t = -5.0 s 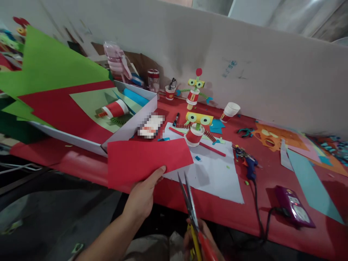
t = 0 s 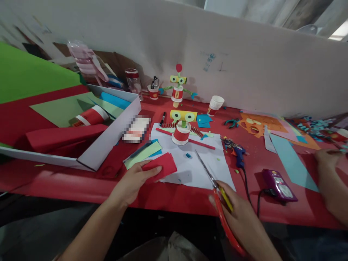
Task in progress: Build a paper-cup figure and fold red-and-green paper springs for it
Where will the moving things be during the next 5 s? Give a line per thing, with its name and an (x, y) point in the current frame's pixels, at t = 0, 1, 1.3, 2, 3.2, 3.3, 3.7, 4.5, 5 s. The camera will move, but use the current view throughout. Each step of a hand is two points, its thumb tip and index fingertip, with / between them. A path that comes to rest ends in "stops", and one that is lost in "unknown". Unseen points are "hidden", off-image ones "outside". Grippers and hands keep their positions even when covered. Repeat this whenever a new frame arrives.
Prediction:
small red paper piece: (160, 167) (130, 140) (139, 148) (168, 172) (90, 182) (67, 182) (104, 160) (109, 160) (110, 161)
small red paper rectangle: hidden (143, 144) (144, 146) (147, 150) (140, 153) (140, 153) (149, 165) (163, 181) (160, 183)
left hand: (165, 167)/(163, 164) (132, 140)/(131, 137) unknown

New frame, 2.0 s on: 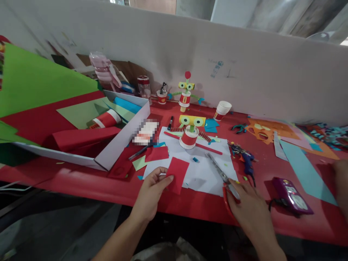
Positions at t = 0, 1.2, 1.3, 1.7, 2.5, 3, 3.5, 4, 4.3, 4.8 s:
small red paper piece: (177, 175) (105, 181) (87, 179) (118, 160) (123, 160) stops
small red paper rectangle: (157, 153) (150, 156) (150, 156) (160, 167) (173, 184) (171, 185) (176, 183) (176, 188) (177, 190) (173, 191)
left hand: (175, 174)/(170, 174) (105, 189)/(90, 183) (96, 187)/(81, 183) (118, 165)/(118, 157) (128, 170)/(118, 157) (175, 181)/(175, 177) (168, 181)/(175, 180) (176, 187)/(177, 184) (176, 187)/(177, 188) (173, 182)/(169, 189)
right hand: (228, 190)/(229, 180) (152, 148)/(149, 151) (156, 146)/(150, 149) (168, 157)/(163, 155) (184, 173)/(183, 167) (187, 186)/(179, 178) (184, 184)/(182, 189) (183, 185)/(187, 184) (184, 184)/(181, 189) (178, 184)/(178, 191)

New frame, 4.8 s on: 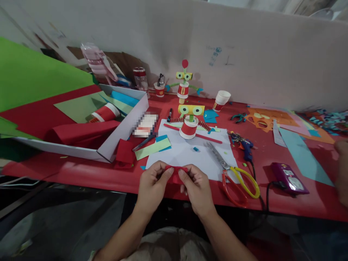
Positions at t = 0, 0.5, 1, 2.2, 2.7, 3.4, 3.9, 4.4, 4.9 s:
scissors with red and yellow handles: (226, 167) (226, 167) (226, 167) hidden (191, 192) (189, 191) (186, 188) (183, 190) (185, 194)
small red paper rectangle: (176, 175) (177, 175) (183, 172) (173, 158) (172, 165) (169, 164) (167, 159) stops
left hand: (175, 169)/(171, 176) (176, 168)/(175, 174) (187, 170)/(184, 176) (174, 158)/(172, 158) (177, 163)/(174, 165) (174, 163)/(170, 166) (169, 159)/(163, 163) (164, 157)/(158, 161) (171, 158)/(169, 158)
right hand: (180, 171)/(180, 178) (185, 169)/(183, 173) (187, 172)/(184, 174) unknown

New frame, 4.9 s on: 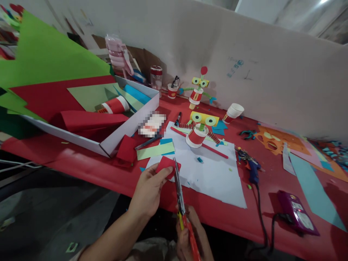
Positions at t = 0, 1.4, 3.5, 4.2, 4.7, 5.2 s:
left hand: (175, 167)/(172, 166) (169, 166)/(164, 169) (170, 165)/(167, 166) (175, 174)/(175, 175) (172, 171)/(168, 174) (169, 168)/(165, 172)

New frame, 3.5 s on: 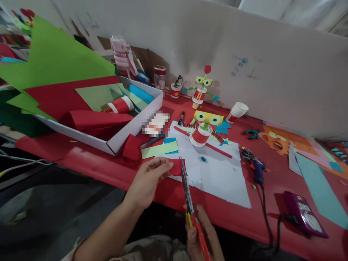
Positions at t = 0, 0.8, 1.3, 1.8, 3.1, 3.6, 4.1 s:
left hand: (175, 163)/(172, 165) (180, 173)/(180, 174) (177, 170)/(173, 172) (174, 167)/(170, 171) (177, 171)/(178, 173) (177, 171)/(174, 174) (176, 168)/(173, 170)
right hand: (187, 226)/(183, 207) (194, 224)/(187, 205) (189, 225)/(185, 206) (189, 231)/(183, 209) unknown

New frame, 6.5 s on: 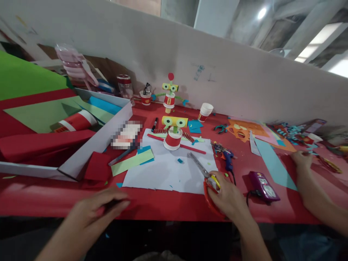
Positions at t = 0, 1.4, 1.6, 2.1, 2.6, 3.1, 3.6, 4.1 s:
scissors with red and yellow handles: (208, 176) (204, 163) stops
red paper circle: hidden (151, 171) (162, 159) (164, 157) stops
red paper circle: hidden (161, 165) (170, 162) (162, 183) (159, 178) (163, 179) (165, 178) (165, 169)
right hand: (209, 183)/(209, 175) (166, 165)/(165, 169) (174, 161)/(174, 166) (166, 182)/(165, 186) (171, 186)/(163, 180) (165, 178)/(168, 180) (169, 182)/(168, 187) (200, 188)/(199, 189)

